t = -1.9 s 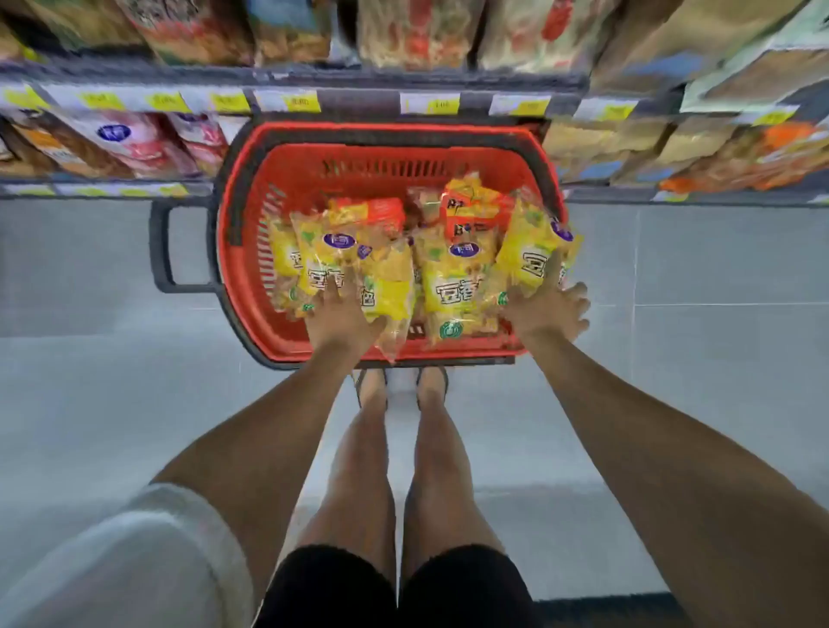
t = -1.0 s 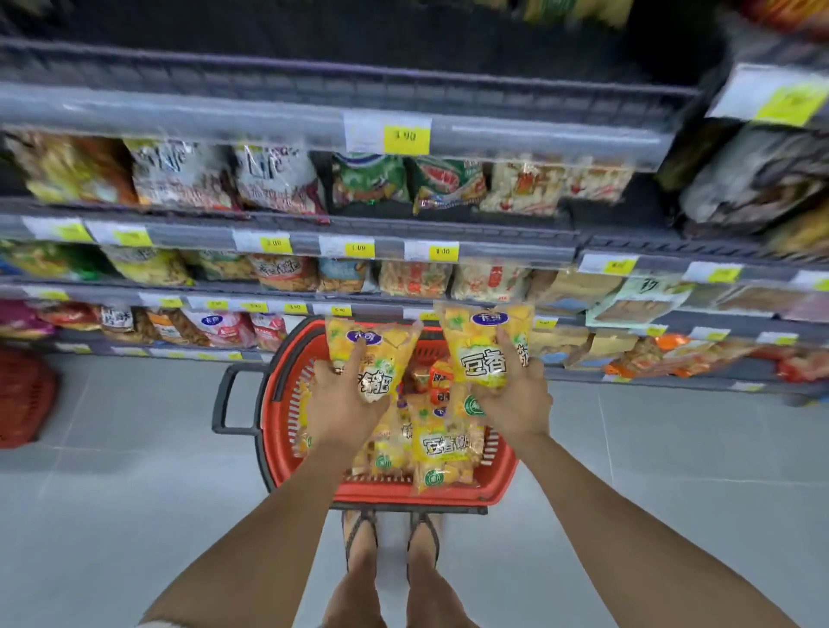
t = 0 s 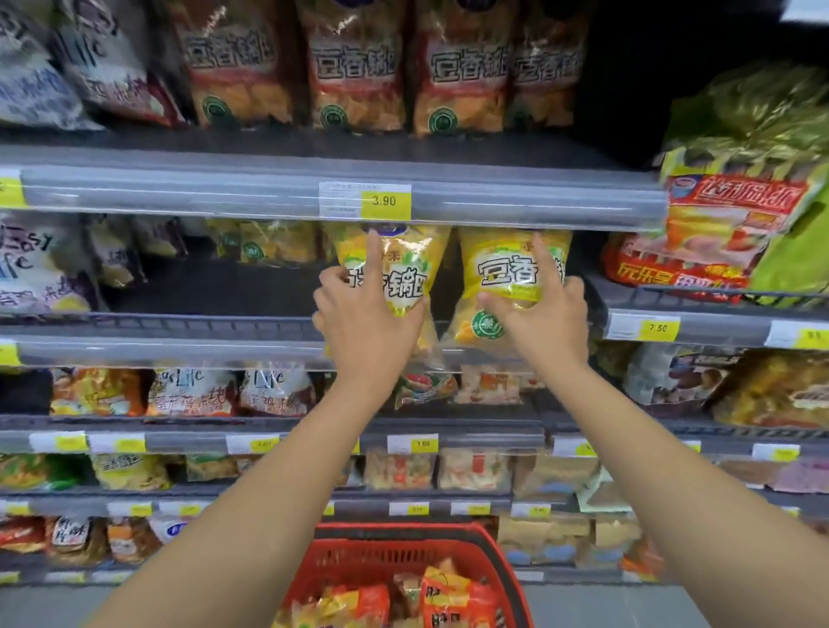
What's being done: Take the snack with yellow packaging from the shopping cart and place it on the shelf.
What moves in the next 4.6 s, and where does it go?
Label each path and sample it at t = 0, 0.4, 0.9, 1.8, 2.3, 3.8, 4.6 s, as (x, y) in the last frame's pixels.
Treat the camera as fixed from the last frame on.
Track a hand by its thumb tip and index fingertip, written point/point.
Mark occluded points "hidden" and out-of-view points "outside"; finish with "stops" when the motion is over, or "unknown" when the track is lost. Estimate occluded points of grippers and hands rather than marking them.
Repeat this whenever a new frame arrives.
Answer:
yellow snack bag: (389, 278) (404, 255) (430, 253) (436, 247) (429, 254) stops
yellow snack bag: (508, 278) (502, 251) (511, 256) (516, 247) (520, 255) stops
yellow snack bag: hidden hidden hidden hidden hidden outside (231, 440)
yellow snack bag: hidden hidden hidden hidden hidden outside (333, 418)
left hand: (424, 294)/(371, 231) (434, 254)/(397, 225) (453, 271)/(403, 221) (454, 275)/(412, 200) (461, 299)/(417, 247) outside/(320, 616) (264, 478)/(205, 391)
right hand: (481, 288)/(538, 229) (486, 253)/(528, 220) (510, 237)/(576, 225) (500, 253)/(558, 218) (496, 296)/(555, 257) outside/(421, 627) (292, 454)/(334, 377)

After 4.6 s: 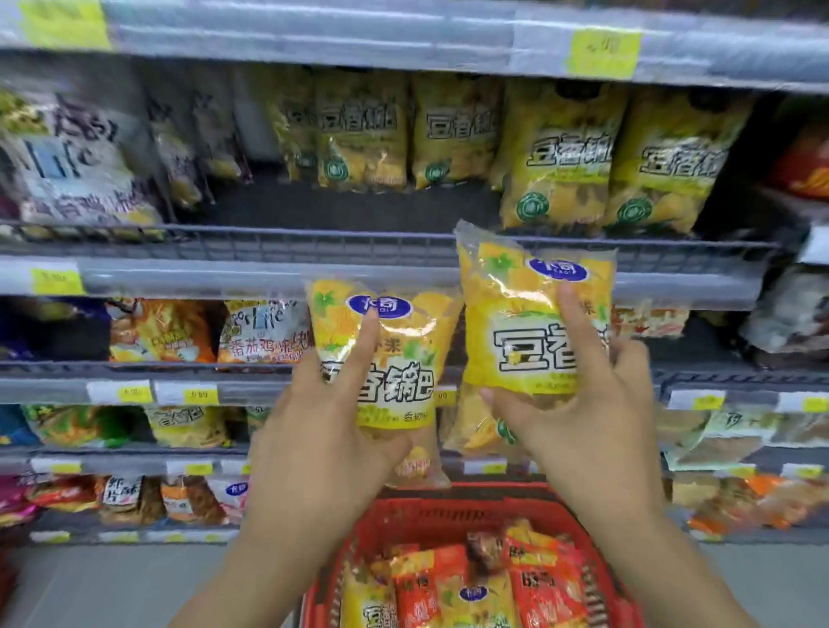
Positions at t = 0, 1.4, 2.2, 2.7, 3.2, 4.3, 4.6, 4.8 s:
yellow snack bag: (382, 375) (356, 147) (358, 141) (356, 157) stops
yellow snack bag: (531, 343) (454, 144) (460, 148) (457, 171) stops
yellow snack bag: (368, 603) (368, 603) (368, 603) (368, 603) (368, 603) (370, 606) (367, 561) (357, 532)
yellow snack bag: (477, 606) (477, 606) (477, 606) (477, 606) (477, 606) (462, 591) (468, 565) (511, 570)
left hand: (432, 422)/(371, 304) (385, 204)/(321, 87) (385, 184)/(329, 87) (417, 392)/(394, 335) outside/(427, 579) outside/(369, 615) outside/(368, 561) (370, 594)/(360, 530)
right hand: (475, 390)/(562, 281) (421, 161)/(491, 110) (423, 171)/(494, 112) (444, 394)/(464, 338) outside/(483, 577) outside/(462, 559) (437, 602)/(465, 511) (467, 583)/(498, 480)

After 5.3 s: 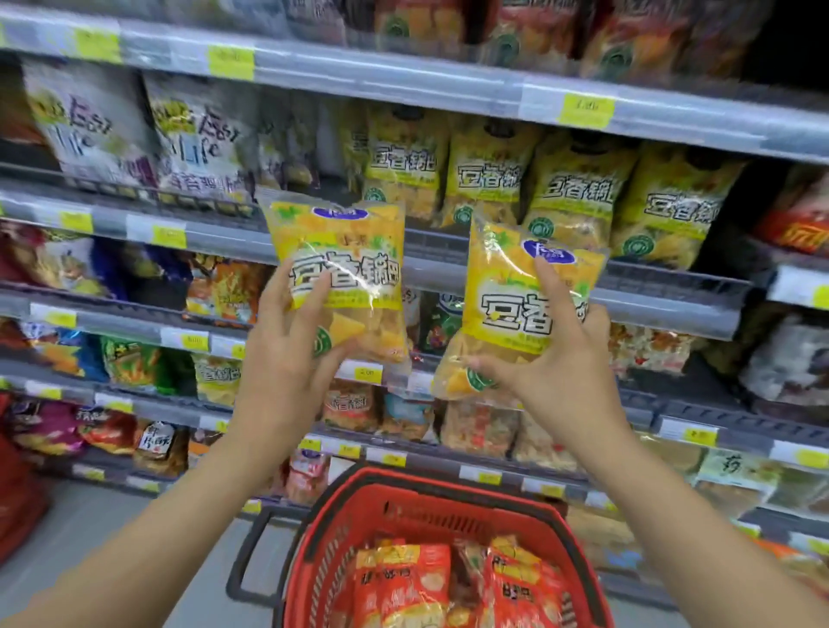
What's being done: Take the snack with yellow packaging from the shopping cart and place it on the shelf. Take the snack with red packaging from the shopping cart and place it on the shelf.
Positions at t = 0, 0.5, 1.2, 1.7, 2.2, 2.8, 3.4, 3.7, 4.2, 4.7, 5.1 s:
yellow snack bag: (339, 274) (314, 161) (321, 153) (324, 145) (331, 147) (309, 144) hidden hidden hidden hidden hidden
yellow snack bag: (521, 311) (445, 189) (415, 170) (415, 171) (401, 159) (398, 168) (333, 160) (324, 163) stops
left hand: (351, 330)/(331, 272) (315, 207)/(292, 144) (343, 180)/(302, 124) (337, 155)/(292, 110) (341, 158)/(311, 116) (388, 177)/(366, 120) (323, 167)/(301, 118) (304, 172)/(275, 132) (377, 501)/(373, 469) (439, 625)/(411, 571) outside/(412, 584)
right hand: (466, 353)/(532, 250) (406, 227)/(474, 140) (383, 180)/(449, 137) (385, 180)/(450, 130) (373, 174)/(428, 114) (400, 159)/(474, 149) (323, 155)/(392, 139) (330, 165)/(396, 146) (427, 519)/(447, 495) outside/(554, 594) outside/(550, 602)

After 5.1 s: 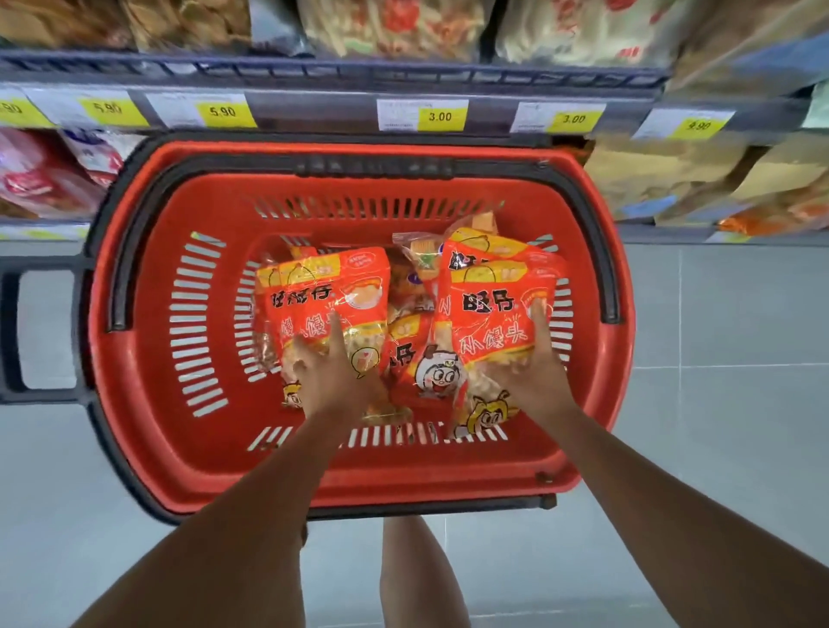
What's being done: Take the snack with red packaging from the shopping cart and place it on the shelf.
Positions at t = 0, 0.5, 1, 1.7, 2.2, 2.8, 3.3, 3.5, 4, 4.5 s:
red snack bag: (330, 324) (314, 327) hidden hidden hidden hidden hidden hidden hidden hidden
red snack bag: (496, 339) (490, 396) hidden hidden hidden hidden hidden hidden hidden hidden
left hand: (376, 370)/(331, 309) (337, 376)/(299, 299) unknown

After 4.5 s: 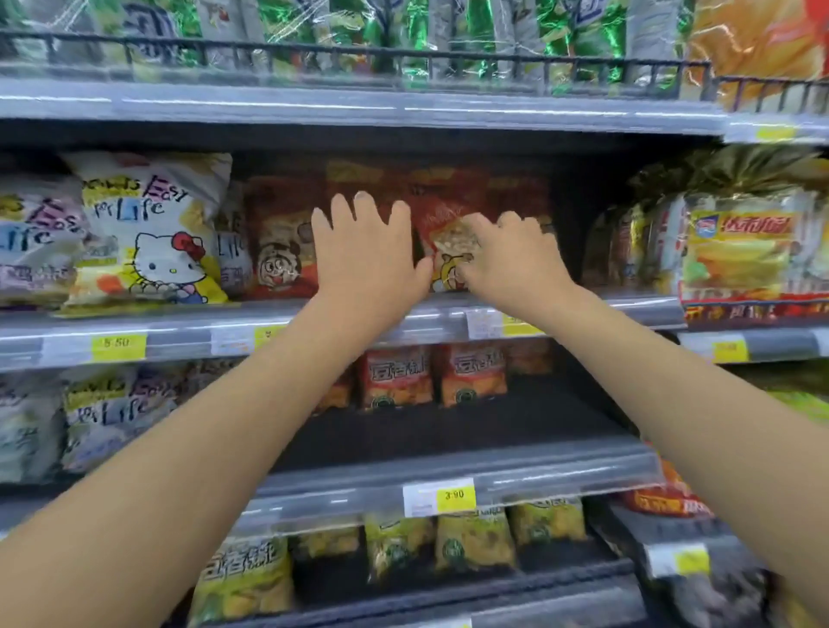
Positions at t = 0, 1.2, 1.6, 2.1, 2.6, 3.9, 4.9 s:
red snack bag: outside outside outside outside outside (251, 387) (301, 231)
red snack bag: outside outside outside outside outside (539, 382) (528, 234)
left hand: (431, 254)/(395, 204) outside outside outside outside (302, 490)/(297, 391) (310, 250)/(317, 225)
right hand: (459, 260)/(468, 219) outside outside outside outside (504, 465)/(523, 368) (511, 211)/(507, 199)

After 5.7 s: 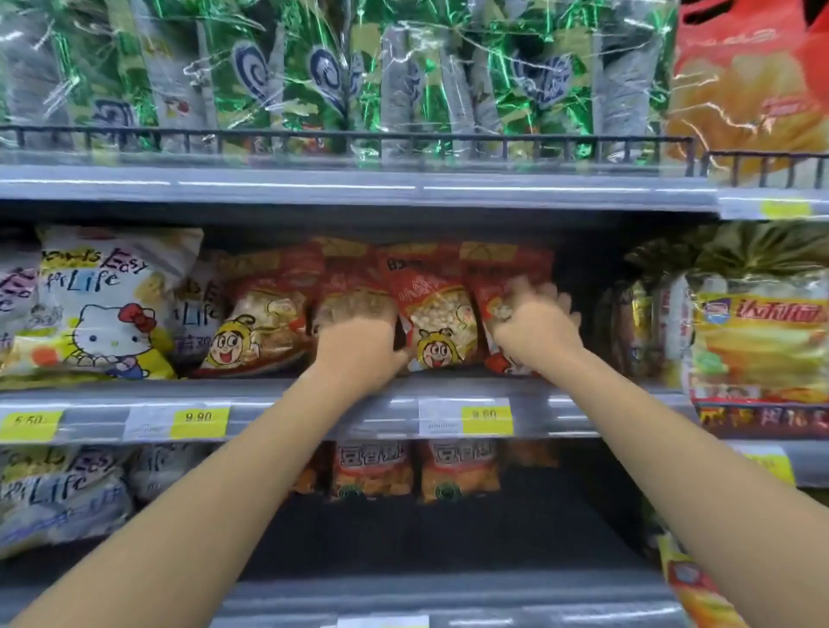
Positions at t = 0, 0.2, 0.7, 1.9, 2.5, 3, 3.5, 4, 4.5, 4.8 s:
left hand: (416, 343)/(389, 304) (407, 387)/(377, 337) outside outside outside outside outside outside outside outside
right hand: (492, 319)/(516, 288) (452, 367)/(477, 330) outside outside outside outside outside outside unknown

